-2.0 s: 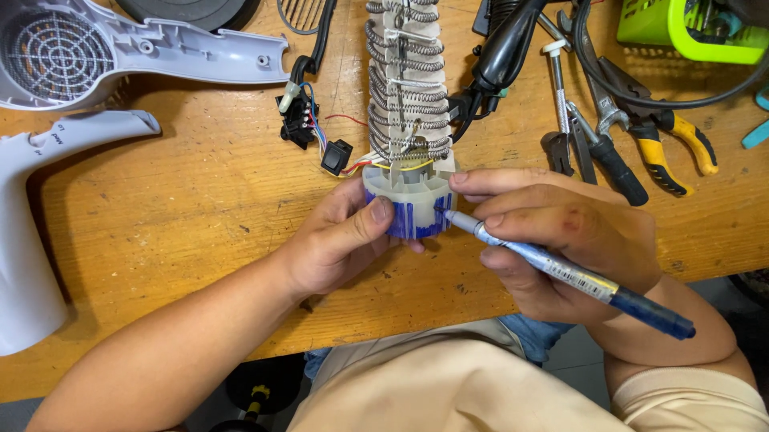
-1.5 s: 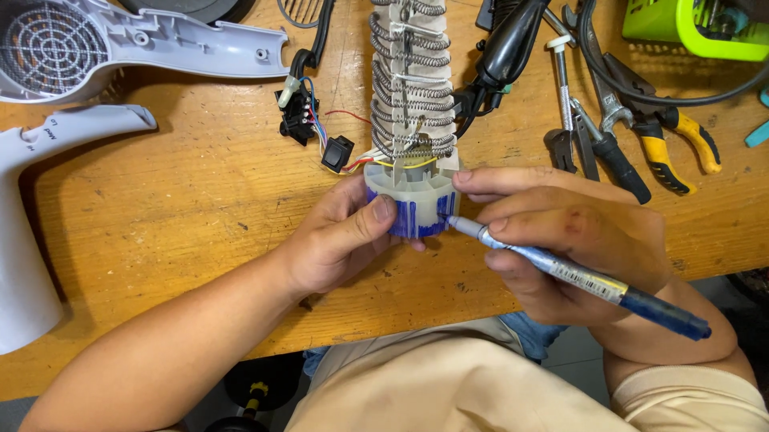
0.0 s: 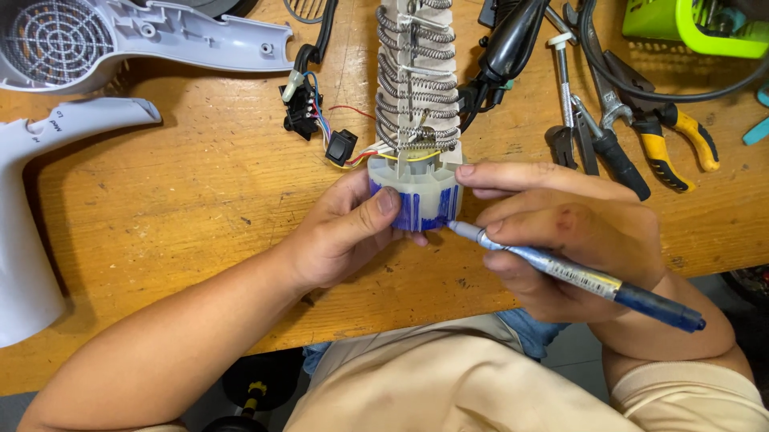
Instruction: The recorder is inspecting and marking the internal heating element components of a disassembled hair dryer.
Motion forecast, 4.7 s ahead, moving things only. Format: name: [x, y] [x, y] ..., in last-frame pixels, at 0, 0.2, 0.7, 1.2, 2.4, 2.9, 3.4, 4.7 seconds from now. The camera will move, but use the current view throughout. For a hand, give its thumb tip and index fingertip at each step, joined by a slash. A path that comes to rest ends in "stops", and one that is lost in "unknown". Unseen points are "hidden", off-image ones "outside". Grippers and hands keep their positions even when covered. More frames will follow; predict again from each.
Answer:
blue marker pen: [574, 275] [569, 275] [573, 276] [576, 273] [561, 293] [569, 281] [567, 286] [566, 299]
hair dryer heating element assembly: [416, 108] [417, 108] [420, 105] [424, 104] [421, 86] [426, 80] [434, 73] [429, 73]
right hand: [494, 253]/[495, 236] [493, 256]/[494, 235] [497, 255]/[500, 232] [497, 262]/[495, 236] [493, 277]/[495, 248] [495, 274]/[495, 243] [494, 282]/[494, 250] [493, 284]/[494, 255]

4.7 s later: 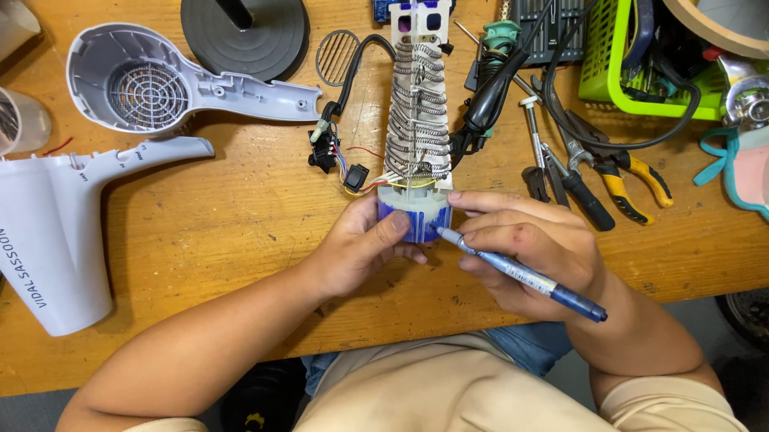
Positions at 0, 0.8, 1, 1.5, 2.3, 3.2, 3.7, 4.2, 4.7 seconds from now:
blue marker pen: [521, 274] [516, 277] [519, 271] [522, 265] [524, 261] [516, 263] [529, 259] [527, 253] [523, 255]
right hand: [465, 264]/[466, 245] [462, 268]/[465, 246] [463, 265]/[464, 242] [465, 258]/[468, 238] [465, 255]/[469, 236] [465, 246]/[469, 232] [472, 238]/[477, 229] stops

